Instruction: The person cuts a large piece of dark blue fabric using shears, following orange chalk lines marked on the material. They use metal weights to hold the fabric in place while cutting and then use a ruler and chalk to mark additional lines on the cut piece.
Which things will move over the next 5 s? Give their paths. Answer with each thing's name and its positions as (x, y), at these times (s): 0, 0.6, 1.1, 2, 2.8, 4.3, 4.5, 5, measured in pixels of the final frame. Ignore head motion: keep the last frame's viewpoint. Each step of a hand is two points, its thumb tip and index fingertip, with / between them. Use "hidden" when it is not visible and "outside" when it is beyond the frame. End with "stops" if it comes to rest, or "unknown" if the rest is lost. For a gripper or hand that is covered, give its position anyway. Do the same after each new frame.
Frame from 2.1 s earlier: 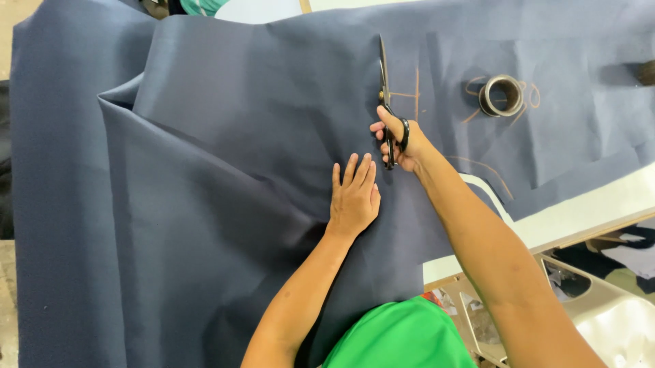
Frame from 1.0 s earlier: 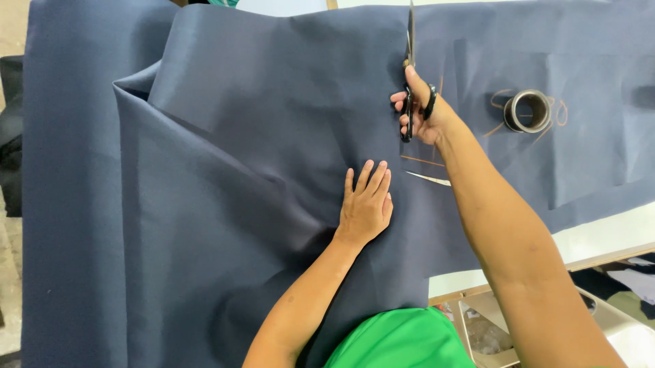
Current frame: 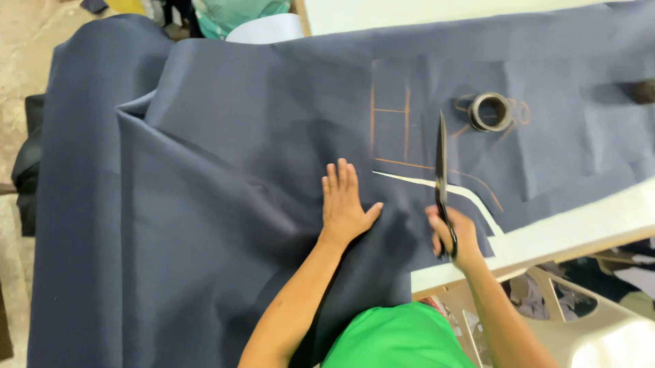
large black-handled shears: (442, 189) (511, 271) (614, 308) outside outside outside outside outside
large bolt of dark blue fabric: (205, 204) (278, 205) (366, 186) (366, 186) (366, 186) (366, 186) (366, 186) hidden
left hand: (379, 208)/(350, 168) (348, 189)/(337, 172) unknown
right hand: (433, 216)/(429, 217) (496, 297)/(494, 288) (603, 326)/(592, 320) (648, 276)/(641, 274) outside outside outside outside

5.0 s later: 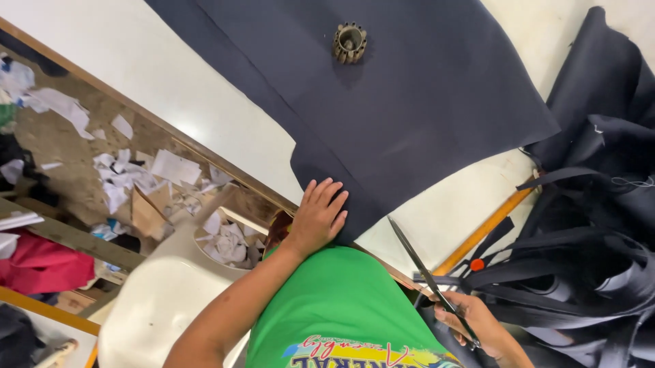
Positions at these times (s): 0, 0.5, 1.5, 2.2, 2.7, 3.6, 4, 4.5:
large black-handled shears: (430, 280) (409, 245) (381, 211) (380, 205) (362, 185) (334, 149) (320, 129) (291, 98)
left hand: (345, 211)/(346, 194) (345, 212)/(346, 196) (345, 212)/(346, 197) (313, 175)/(314, 164) (310, 175)/(312, 164) (301, 162)/(306, 145) (292, 156)/(298, 140) (291, 156)/(297, 140)
right hand: (434, 310)/(428, 303) (419, 281)/(412, 267) (387, 243)/(385, 239) (386, 237)/(387, 232) (368, 214)/(371, 216) (343, 178)/(348, 183) (330, 158)/(334, 160) (297, 125)/(304, 131)

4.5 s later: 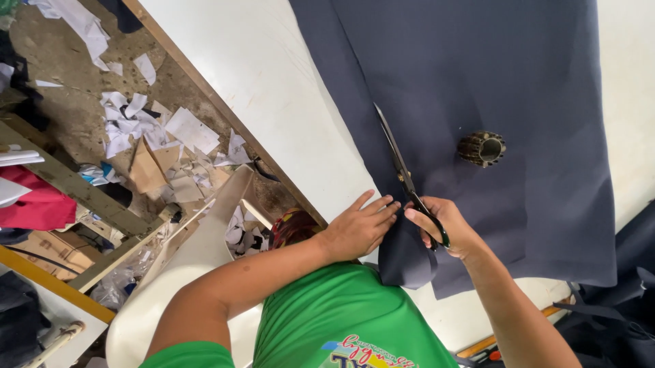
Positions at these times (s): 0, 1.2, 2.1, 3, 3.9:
large black-handled shears: (406, 179) (379, 99) (352, 29) outside (361, 175)
long dark blue fabric offcut strip: (379, 169) (379, 169) (379, 169) (379, 169) (358, 103)
right hand: (408, 212)/(407, 212) (387, 125)/(384, 144) (361, 53)/(359, 84) outside/(335, 38) (395, 201)/(381, 183)

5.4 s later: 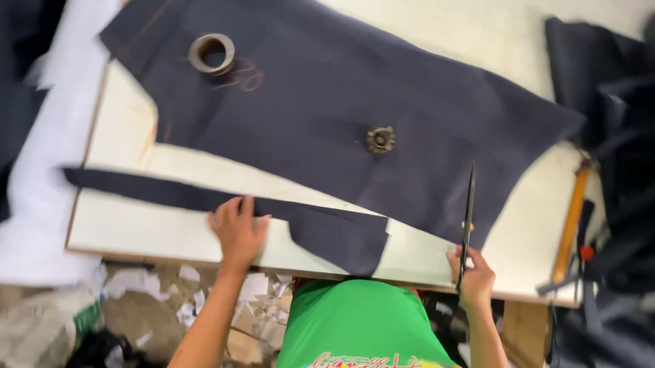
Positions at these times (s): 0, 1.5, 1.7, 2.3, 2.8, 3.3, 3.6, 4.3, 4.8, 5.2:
large black-handled shears: (467, 228) (498, 242) (497, 241) (489, 257) (446, 327) (452, 282) (456, 283) (475, 245) (484, 225) (490, 211)
long dark blue fabric offcut strip: (246, 208) outside outside outside hidden hidden hidden hidden hidden hidden
left hand: (270, 217)/(253, 198) outside (502, 157)/(507, 140) (456, 221)/(474, 205) (457, 222)/(472, 206) (457, 221)/(471, 206) stops
right hand: (450, 253)/(457, 251) (476, 255)/(470, 255) (477, 253)/(470, 254) (467, 274)/(466, 271) (438, 352)/(430, 348) (436, 302)/(435, 300) (441, 301)/(437, 304) (461, 264)/(454, 270) (469, 238)/(460, 254) (472, 225)/(469, 246)

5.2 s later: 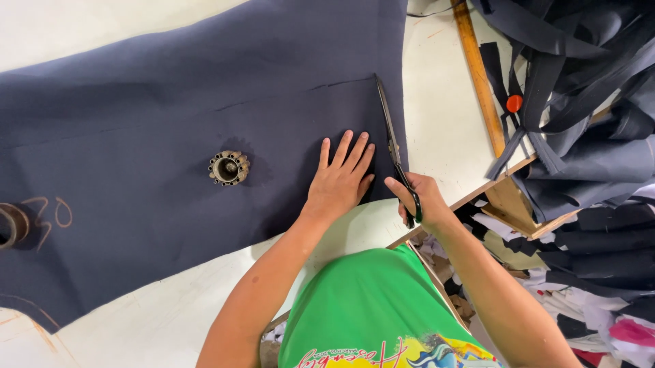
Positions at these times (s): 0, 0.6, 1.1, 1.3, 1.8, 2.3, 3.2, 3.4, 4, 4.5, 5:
large black-handled shears: (394, 149) (413, 227) (429, 220) (446, 193) (430, 168) (430, 166) (386, 160) (376, 157) (351, 156) (310, 156) (284, 160)
dark blue fabric panel marked 30: (174, 158) (174, 196) (184, 189) (191, 192) stops
left hand: (370, 175)/(374, 146) (364, 243)/(370, 215) (373, 209)/(373, 193) (366, 199)/(367, 184) (367, 200)/(368, 184) (368, 200)/(368, 185) (362, 199)/(364, 189) (361, 200)/(363, 190) (359, 202)/(362, 191) (365, 204)/(366, 188) (275, 221)/(274, 207)
right hand: (386, 179)/(397, 200) (417, 262)/(414, 266) (439, 255)/(436, 251) (465, 231)/(463, 220) (460, 194)/(454, 180) (459, 193)/(453, 174) (416, 185)/(416, 172) (406, 181)/(408, 174) (377, 180)/(381, 173) (337, 179)/(342, 169) (309, 184)/(315, 177)

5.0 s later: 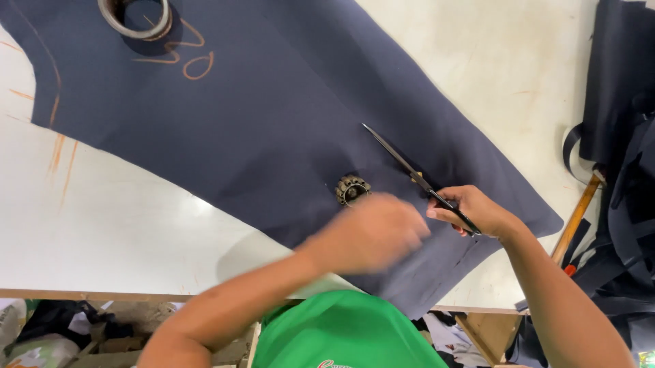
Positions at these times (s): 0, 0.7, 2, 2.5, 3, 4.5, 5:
large black-handled shears: (420, 180) (399, 160) (326, 79) (295, 45) (250, 13) outside outside
left hand: (402, 227)/(407, 214) (327, 174)/(334, 160) (328, 172)/(330, 156) (330, 179)/(332, 159) (324, 179)/(323, 164) (315, 175)/(316, 163) (316, 176)/(320, 163)
right hand: (429, 215)/(430, 212) (407, 196)/(413, 195) (333, 116)/(343, 121) (303, 82)/(321, 90) (256, 44)/(275, 65) outside outside

